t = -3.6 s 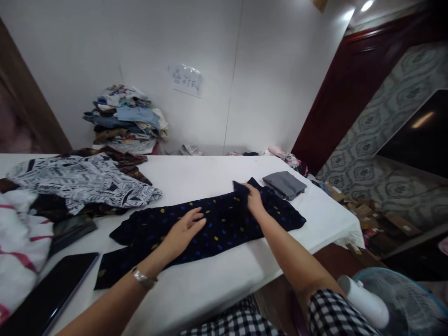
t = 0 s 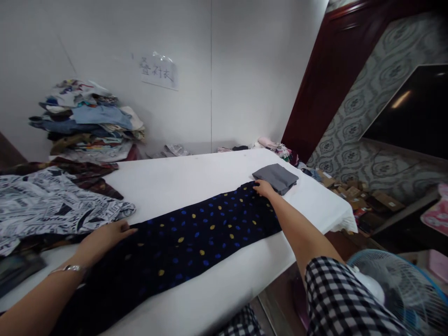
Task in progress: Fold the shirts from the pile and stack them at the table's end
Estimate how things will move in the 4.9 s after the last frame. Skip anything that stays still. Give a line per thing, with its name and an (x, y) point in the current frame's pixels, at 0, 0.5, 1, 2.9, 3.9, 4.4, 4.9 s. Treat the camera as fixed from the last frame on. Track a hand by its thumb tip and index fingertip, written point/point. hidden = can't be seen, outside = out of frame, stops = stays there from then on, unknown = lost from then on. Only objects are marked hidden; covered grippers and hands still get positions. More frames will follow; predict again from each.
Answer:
navy shirt with blue and yellow dots: (188, 241) (192, 237) (190, 236) (213, 234) (203, 238) (199, 237) (214, 229)
left hand: (134, 226)/(124, 237) (130, 228)/(128, 240) (123, 233)/(119, 237) (109, 256)/(99, 242) (89, 266)/(82, 260) unknown
right hand: (253, 187)/(254, 183) (259, 185)/(256, 175) (252, 185)/(251, 184) (197, 240)/(195, 226) (198, 238)/(196, 225) (148, 273)/(153, 247) (178, 224)/(175, 215)

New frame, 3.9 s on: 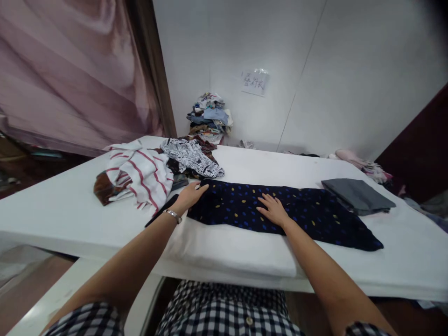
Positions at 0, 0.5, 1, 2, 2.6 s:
navy shirt with blue and yellow dots: (262, 208) (261, 206) (274, 206) (297, 210) (296, 211)
right hand: (258, 207)/(258, 199) (228, 208)/(231, 197) (252, 188)/(249, 183) (269, 188)/(269, 185) (275, 195)/(273, 188)

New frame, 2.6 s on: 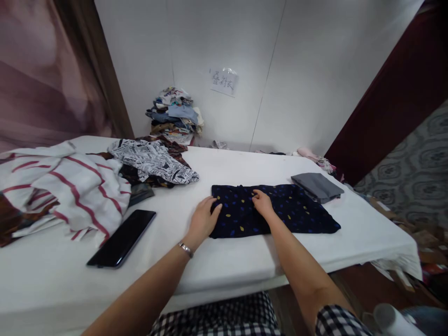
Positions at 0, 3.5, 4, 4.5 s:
navy shirt with blue and yellow dots: (274, 209) (224, 212) (221, 211) (229, 211)
right hand: (253, 196)/(251, 189) (304, 209)/(303, 203) (269, 188)/(268, 188) (249, 201)/(247, 194)

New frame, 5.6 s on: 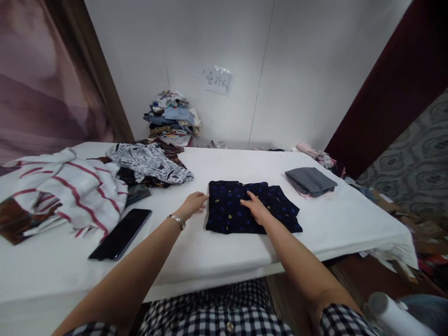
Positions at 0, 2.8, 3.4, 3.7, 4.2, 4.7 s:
navy shirt with blue and yellow dots: (249, 207) (234, 209) stops
right hand: (242, 201)/(246, 191) (280, 221)/(277, 217) (277, 214)/(273, 210) (262, 192)/(260, 185) (259, 186)/(258, 185) (242, 204)/(241, 198)

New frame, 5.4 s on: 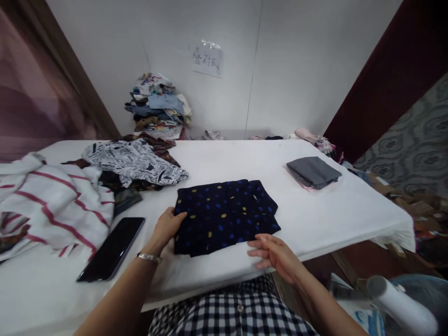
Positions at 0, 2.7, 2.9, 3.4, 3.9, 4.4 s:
navy shirt with blue and yellow dots: (224, 216) (231, 196) (232, 198) (231, 198) (231, 200) (229, 191)
right hand: (261, 236)/(258, 237) (258, 210)/(254, 207) (264, 189)/(260, 194) (251, 188)/(250, 179) (251, 191)/(256, 182) (247, 188)/(254, 174)

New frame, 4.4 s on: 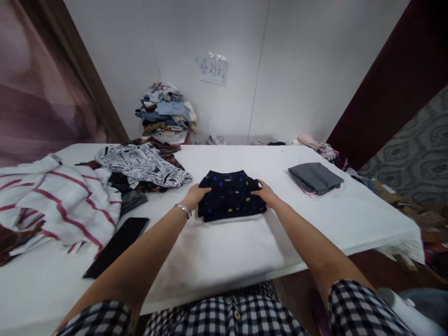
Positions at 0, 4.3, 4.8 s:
navy shirt with blue and yellow dots: (232, 196) (291, 190) (291, 190)
left hand: (216, 190)/(211, 190) (49, 265)/(26, 269) (49, 268)/(33, 269)

